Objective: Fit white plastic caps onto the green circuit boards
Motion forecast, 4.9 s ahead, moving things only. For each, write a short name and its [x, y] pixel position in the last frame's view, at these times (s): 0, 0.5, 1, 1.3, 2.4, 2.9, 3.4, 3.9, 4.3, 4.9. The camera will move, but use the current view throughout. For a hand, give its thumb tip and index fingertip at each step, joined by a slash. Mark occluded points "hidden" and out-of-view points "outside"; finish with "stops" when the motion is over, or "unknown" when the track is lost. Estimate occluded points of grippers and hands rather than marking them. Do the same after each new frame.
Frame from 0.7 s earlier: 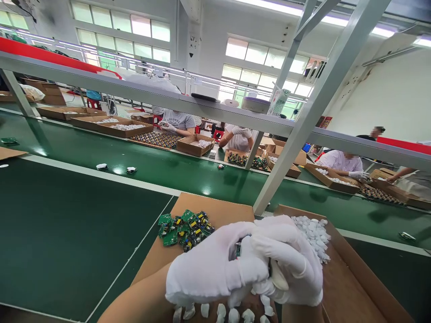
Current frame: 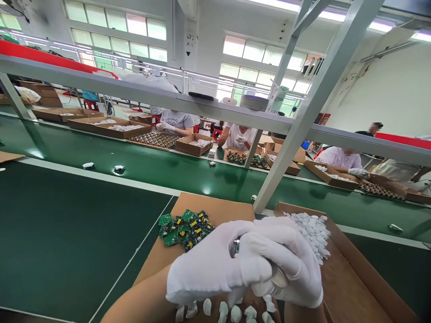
green circuit board: [249, 250] [239, 238] [244, 233] [234, 188] [225, 188] stops
white cap: [249, 245] [241, 235] [246, 225] [234, 184] [226, 186] stops
green circuit board: hidden hidden hidden hidden hidden [220, 193] [230, 202] [243, 203] [244, 210] [249, 210]
white cap: hidden [256, 279] [256, 279] [256, 279] hidden [273, 221] [271, 221] [268, 221] [266, 221] [280, 218]
left hand: [271, 278]/[273, 282] [260, 260]/[259, 255] [232, 193]/[263, 227] [213, 189]/[207, 186] [224, 228]/[221, 223] [231, 181]/[229, 185] [240, 187]/[236, 197] [244, 196]/[246, 194] [250, 204]/[250, 199] [248, 205]/[254, 196]
right hand: [252, 277]/[252, 239] [244, 247]/[250, 220] [243, 250]/[236, 221] [240, 186]/[237, 180] unknown

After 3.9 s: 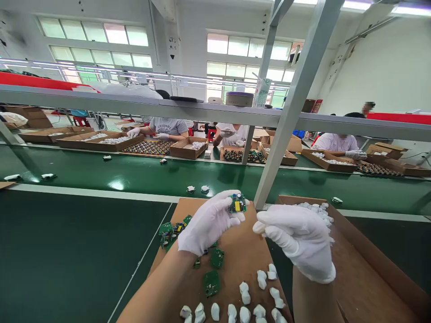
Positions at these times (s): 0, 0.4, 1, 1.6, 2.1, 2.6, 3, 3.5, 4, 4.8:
green circuit board: [237, 204] [236, 213] [239, 213] [238, 210] [241, 216] [235, 213] [238, 236] [241, 254] [244, 253] [240, 257]
white cap: [258, 222] [256, 223] [270, 218] [258, 216] [246, 219] [242, 214] [242, 224] [242, 238] [242, 254] [245, 259]
left hand: [237, 197]/[239, 194] [240, 206]/[242, 200] [237, 207]/[244, 197] [230, 197]/[244, 193] [243, 203]/[246, 201] [240, 202]/[241, 200] [245, 210]/[245, 231] [248, 227]/[264, 232] [265, 243]/[256, 262] [264, 268]/[276, 296]
right hand: [260, 224]/[260, 217] [258, 231]/[249, 206] [272, 216]/[264, 198] [262, 223]/[257, 207] [251, 223]/[246, 210] [243, 217]/[243, 206] [237, 250]/[232, 226] [249, 265]/[240, 232] [242, 260]/[259, 228] [245, 282]/[249, 242]

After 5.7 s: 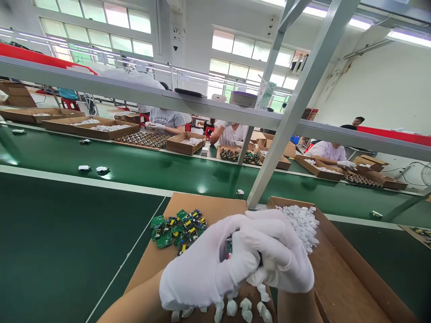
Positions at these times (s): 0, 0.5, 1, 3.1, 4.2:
green circuit board: [241, 250] [242, 254] [242, 258] [228, 266] [234, 254]
white cap: [244, 249] [243, 254] [242, 254] [232, 265] [237, 254]
left hand: [277, 254]/[278, 281] [266, 249]/[247, 283] [268, 268]/[286, 276] [271, 310]/[277, 298] [247, 271]/[267, 263]

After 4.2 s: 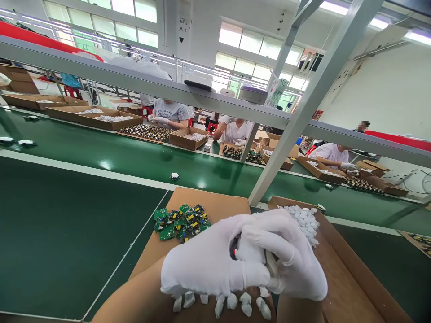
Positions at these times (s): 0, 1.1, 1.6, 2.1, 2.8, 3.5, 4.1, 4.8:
green circuit board: [248, 250] hidden [220, 189] stops
white cap: [251, 250] hidden [220, 187] stops
green circuit board: hidden hidden hidden [226, 186] [249, 209] [243, 210] [257, 222] [240, 199]
white cap: hidden [260, 264] [261, 265] [270, 209] [284, 217] [261, 207] [279, 202] [258, 207]
left hand: [257, 267]/[278, 261] [217, 231]/[215, 224] [221, 230]/[217, 224] [225, 191]/[226, 175] [241, 194]/[253, 187] [247, 191]/[251, 192] [265, 216]/[269, 203] [235, 190]/[242, 178]
right hand: [249, 267]/[246, 233] [225, 197]/[227, 190] [261, 271]/[256, 257] [257, 217]/[256, 194] [269, 220]/[283, 203] [252, 194]/[252, 188] [271, 192]/[276, 186] [243, 216]/[248, 204]

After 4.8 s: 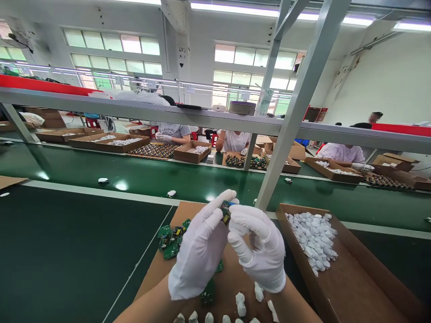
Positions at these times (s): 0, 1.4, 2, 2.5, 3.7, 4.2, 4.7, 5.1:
green circuit board: [228, 214] [238, 224] [238, 240] [228, 242] [236, 248] [235, 255] [241, 264] [236, 257]
white cap: [238, 223] [249, 229] [246, 241] hidden [232, 243] [234, 253] [239, 259] [234, 251]
left hand: [222, 205]/[230, 192] [235, 216]/[236, 205] [228, 218]/[240, 204] [246, 237]/[262, 231] [242, 243]/[266, 235] [254, 273]/[251, 265] [241, 229]/[258, 263] [264, 268]/[259, 281]
right hand: [233, 231]/[234, 218] [246, 234]/[252, 223] [239, 247]/[248, 236] [232, 258]/[224, 237] [243, 268]/[244, 236] [242, 255]/[230, 243] [246, 271]/[246, 240] [238, 267]/[237, 244]

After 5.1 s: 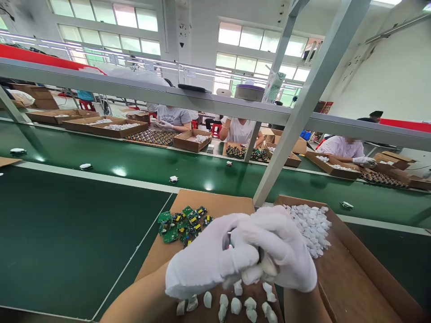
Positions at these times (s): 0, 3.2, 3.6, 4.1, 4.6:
green circuit board: [244, 247] [225, 195] stops
white cap: [242, 240] [225, 192] stops
green circuit board: hidden hidden [223, 208] [218, 198] [234, 220]
white cap: [255, 274] [255, 274] [254, 272] [248, 230] [257, 227]
left hand: [273, 259]/[264, 269] [220, 222]/[217, 215] [225, 211]/[224, 206] [221, 198]/[206, 197] [247, 209]/[231, 192]
right hand: [242, 255]/[243, 233] [237, 218]/[237, 207] [256, 272]/[251, 268] [249, 219]/[240, 203] [248, 212]/[245, 208]

